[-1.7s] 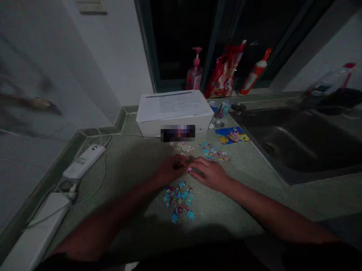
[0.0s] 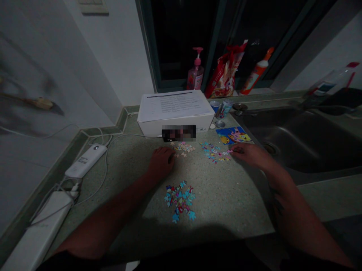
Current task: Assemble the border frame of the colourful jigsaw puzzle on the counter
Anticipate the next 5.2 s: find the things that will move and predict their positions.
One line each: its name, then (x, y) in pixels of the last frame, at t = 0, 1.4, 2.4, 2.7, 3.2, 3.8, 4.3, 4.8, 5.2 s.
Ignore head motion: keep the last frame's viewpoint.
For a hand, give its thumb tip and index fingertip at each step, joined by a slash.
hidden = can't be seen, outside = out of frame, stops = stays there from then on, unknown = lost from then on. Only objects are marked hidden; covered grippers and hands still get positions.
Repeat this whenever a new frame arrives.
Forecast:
bright blue puzzle piece: (176, 155) (177, 156) (176, 155) (181, 157) (188, 168) (192, 174) (190, 181) stops
left hand: (172, 156)/(175, 154) (175, 157)/(178, 154) (173, 157)/(177, 153) (177, 158)/(181, 157) (185, 170)/(191, 170) (176, 159)/(180, 156) (184, 167)/(186, 159) (185, 169)/(188, 162) (184, 169)/(188, 161)
right hand: (231, 152)/(231, 152) (229, 151)/(228, 152) (214, 154)/(211, 155) (198, 166)/(196, 167) (191, 170)/(191, 170) (196, 174)/(192, 172) (195, 182)/(190, 179) stops

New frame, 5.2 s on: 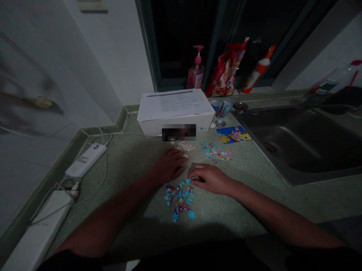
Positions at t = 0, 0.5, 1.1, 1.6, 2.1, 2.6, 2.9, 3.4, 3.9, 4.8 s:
white patterned puzzle piece: hidden hidden hidden hidden (181, 150) (192, 160) (194, 160) (194, 162) (195, 161) (189, 175)
left hand: (184, 168)/(188, 161) (181, 163)/(185, 154) (184, 166)/(186, 157) (183, 166)/(186, 156) (179, 161)/(184, 151) (187, 167)/(193, 159) (188, 167)/(194, 161) (188, 167)/(194, 163) (177, 154)/(179, 150) (173, 155)/(177, 149)
right hand: (193, 182)/(190, 180) (193, 180)/(190, 180) (193, 181)/(189, 180) (193, 179)/(190, 179) (193, 177)/(190, 179) (196, 165)/(193, 160) (196, 165)/(193, 158) (196, 165)/(193, 161) (198, 164)/(194, 159) (194, 177)/(188, 175)

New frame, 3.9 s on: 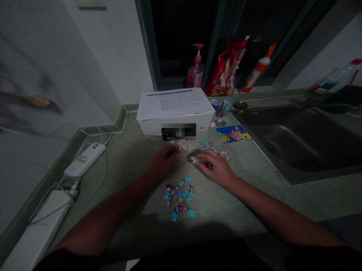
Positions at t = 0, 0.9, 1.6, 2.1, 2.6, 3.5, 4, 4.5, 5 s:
white patterned puzzle piece: (195, 160) (189, 175) stops
pale multicoloured puzzle piece: hidden hidden (178, 153) (178, 155) (178, 156) (177, 156) (177, 156) (177, 157) (188, 164)
left hand: (177, 154)/(178, 150) (173, 154)/(176, 148) (176, 157)/(180, 152) (175, 156)/(179, 153) (175, 157)/(180, 153) (176, 158)/(177, 154) (175, 159)/(178, 154) (176, 159)/(178, 156) (183, 163)/(187, 163)
right hand: (198, 163)/(194, 158) (193, 176)/(188, 174) (193, 176)/(188, 175) (193, 176)/(189, 174) (193, 176)/(189, 174) (193, 176)/(189, 175) (193, 176)/(189, 175) (193, 176)/(188, 175) (192, 167)/(190, 165)

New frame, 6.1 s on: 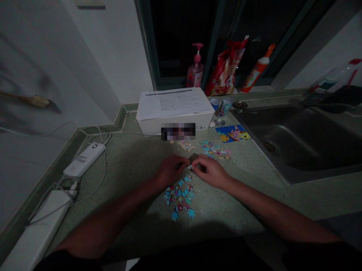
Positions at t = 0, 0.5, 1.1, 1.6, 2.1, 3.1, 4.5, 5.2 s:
pale multicoloured puzzle piece: (190, 166) (205, 156) (223, 166) stops
yellow patterned puzzle piece: hidden hidden (180, 155) (182, 158) (190, 166) (228, 154) (226, 159) (229, 161)
left hand: (184, 164)/(189, 165) (176, 155)/(182, 154) (178, 156)/(180, 154) (180, 159)/(182, 158) (187, 166)/(187, 161) (179, 156)/(180, 153) (175, 155)/(175, 147) (173, 155)/(178, 153)
right hand: (193, 168)/(193, 169) (208, 157)/(207, 159) (225, 159)/(231, 164) (199, 163)/(195, 159) (193, 168)/(189, 165) (226, 152)/(225, 151) (225, 161)/(227, 163) (210, 162)/(210, 164)

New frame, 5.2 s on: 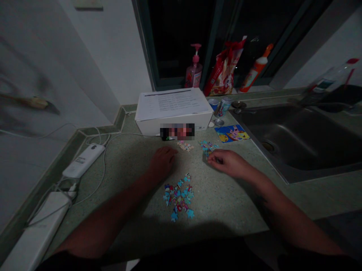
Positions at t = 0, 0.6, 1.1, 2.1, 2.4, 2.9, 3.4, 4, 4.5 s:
light blue and white puzzle piece: (176, 154) (189, 168) (190, 169) (191, 164) (192, 163) (194, 171) (193, 174) (193, 177) (191, 181)
left hand: (172, 156)/(177, 153) (187, 173)/(193, 172) (188, 174)/(194, 175) (178, 159)/(185, 154) (172, 155)/(177, 148) (172, 155)/(177, 150) (173, 156)/(177, 151) (174, 157)/(179, 154) (185, 166)/(186, 153)
right hand: (209, 162)/(209, 164) (191, 170)/(192, 171) (189, 172)/(191, 171) (193, 169)/(192, 164) (195, 167)/(192, 162) (197, 173)/(195, 170) (198, 176)/(195, 173) (196, 179)/(193, 175) (196, 182)/(192, 181)

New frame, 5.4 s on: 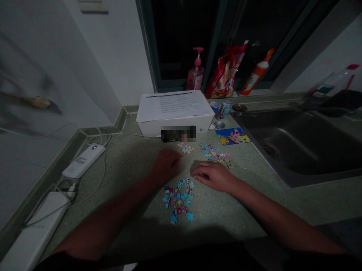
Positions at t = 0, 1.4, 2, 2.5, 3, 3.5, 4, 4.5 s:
pale cream puzzle piece: (181, 157) (191, 166) (192, 163) (193, 164) (192, 164) (192, 172) (188, 176) (189, 176)
left hand: (178, 159)/(182, 158) (187, 165)/(186, 164) (177, 155)/(178, 154) (177, 156)/(178, 154) (177, 156)/(178, 155) (176, 158)/(179, 156) (188, 171)/(189, 157) (182, 165)/(186, 162)
right hand: (195, 176)/(193, 177) (196, 168)/(192, 166) (197, 166)/(194, 164) (197, 166)/(193, 164) (197, 166)/(194, 164) (196, 173)/(191, 172) (195, 176)/(191, 177) (195, 175)/(191, 176)

